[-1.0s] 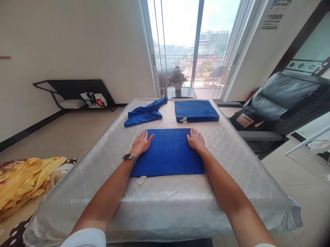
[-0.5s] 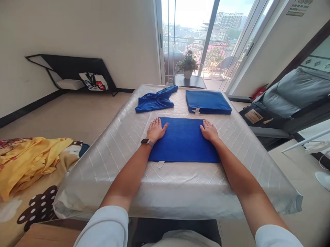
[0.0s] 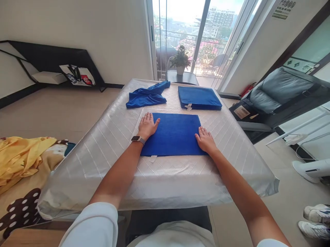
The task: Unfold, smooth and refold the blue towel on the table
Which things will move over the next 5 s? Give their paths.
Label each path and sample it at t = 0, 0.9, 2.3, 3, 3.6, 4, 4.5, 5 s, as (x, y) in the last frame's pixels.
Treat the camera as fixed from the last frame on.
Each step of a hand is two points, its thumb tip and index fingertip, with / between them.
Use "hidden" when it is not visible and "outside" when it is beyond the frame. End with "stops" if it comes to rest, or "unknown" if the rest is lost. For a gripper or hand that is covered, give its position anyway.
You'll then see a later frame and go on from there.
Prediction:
left hand: (160, 119)/(152, 113) (177, 136)/(171, 128) (208, 148)/(204, 137) (162, 149)/(155, 136) (162, 149)/(154, 136) (160, 148)/(152, 136) (193, 135)/(187, 126) (170, 125)/(163, 119)
right hand: (196, 134)/(199, 127) (196, 134)/(198, 128) (201, 150)/(200, 140) (200, 150)/(202, 141) (194, 134)/(196, 126) (195, 130)/(197, 124) stops

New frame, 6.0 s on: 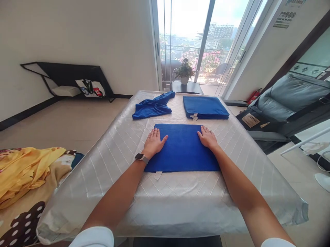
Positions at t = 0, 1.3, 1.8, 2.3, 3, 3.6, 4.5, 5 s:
left hand: (167, 135)/(158, 129) (175, 128)/(168, 124) (167, 129)/(159, 124) (166, 129)/(159, 124) (202, 131)/(196, 126) (169, 129)/(162, 125) (167, 129)/(160, 125) (165, 130)/(158, 125)
right hand: (198, 131)/(201, 126) (199, 132)/(201, 127) (199, 131)/(201, 126) (198, 131)/(201, 126) (199, 133)/(200, 126) (198, 131)/(201, 126) (200, 133)/(202, 126) (199, 138)/(202, 132)

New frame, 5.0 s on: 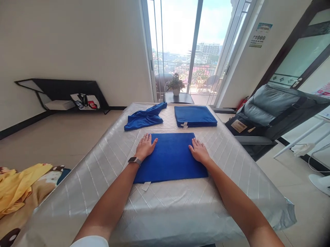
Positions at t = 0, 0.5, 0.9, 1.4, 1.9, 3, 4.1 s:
left hand: (156, 139)/(149, 135) (191, 151)/(188, 142) (179, 147)/(175, 140) (156, 147)/(149, 141) (157, 147)/(150, 141) (173, 161)/(169, 151) (150, 173)/(144, 160)
right hand: (189, 145)/(192, 139) (190, 146)/(192, 140) (189, 146)/(192, 139) (190, 146)/(192, 139) (192, 151)/(194, 143) (193, 160)/(195, 151) (198, 173)/(197, 161)

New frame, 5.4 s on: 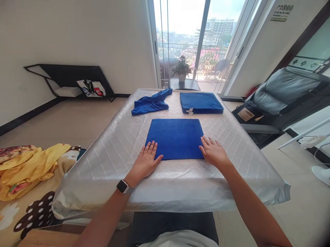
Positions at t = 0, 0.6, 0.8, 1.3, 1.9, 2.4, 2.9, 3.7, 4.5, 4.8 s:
left hand: (162, 156)/(157, 144) (182, 147)/(177, 136) (203, 138)/(199, 130) (173, 131)/(168, 125) (162, 128)/(155, 124) (162, 129)/(155, 124) (160, 129)/(152, 124) (201, 124)/(199, 121) (165, 122)/(160, 119) (165, 122)/(159, 119)
right hand: (200, 146)/(200, 138) (195, 132)/(197, 127) (196, 134)/(196, 127) (196, 133)/(198, 127) (196, 132)/(198, 127) (192, 124)/(195, 119) stops

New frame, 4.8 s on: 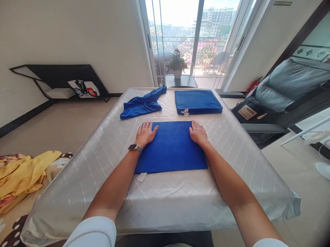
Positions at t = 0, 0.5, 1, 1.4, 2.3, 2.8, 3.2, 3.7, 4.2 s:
left hand: (157, 127)/(152, 122) (157, 127)/(151, 122) (157, 128)/(152, 122) (158, 127)/(152, 122) (157, 127)/(152, 122) (157, 128)/(151, 123) (157, 128)/(152, 123) (157, 128)/(152, 123) (165, 128)/(163, 122)

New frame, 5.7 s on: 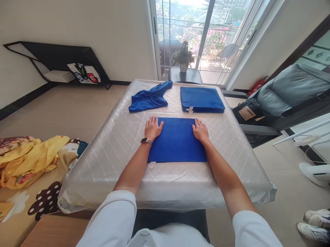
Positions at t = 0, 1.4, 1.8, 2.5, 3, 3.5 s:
left hand: (162, 122)/(157, 117) (162, 122)/(156, 117) (162, 122)/(156, 117) (200, 134)/(197, 127) (162, 128)/(156, 122) (160, 128)/(154, 122)
right hand: (194, 125)/(196, 120) (195, 125)/(196, 119) (195, 135)/(197, 128) (196, 137)/(197, 129) (195, 136)/(197, 129) (192, 124)/(195, 119)

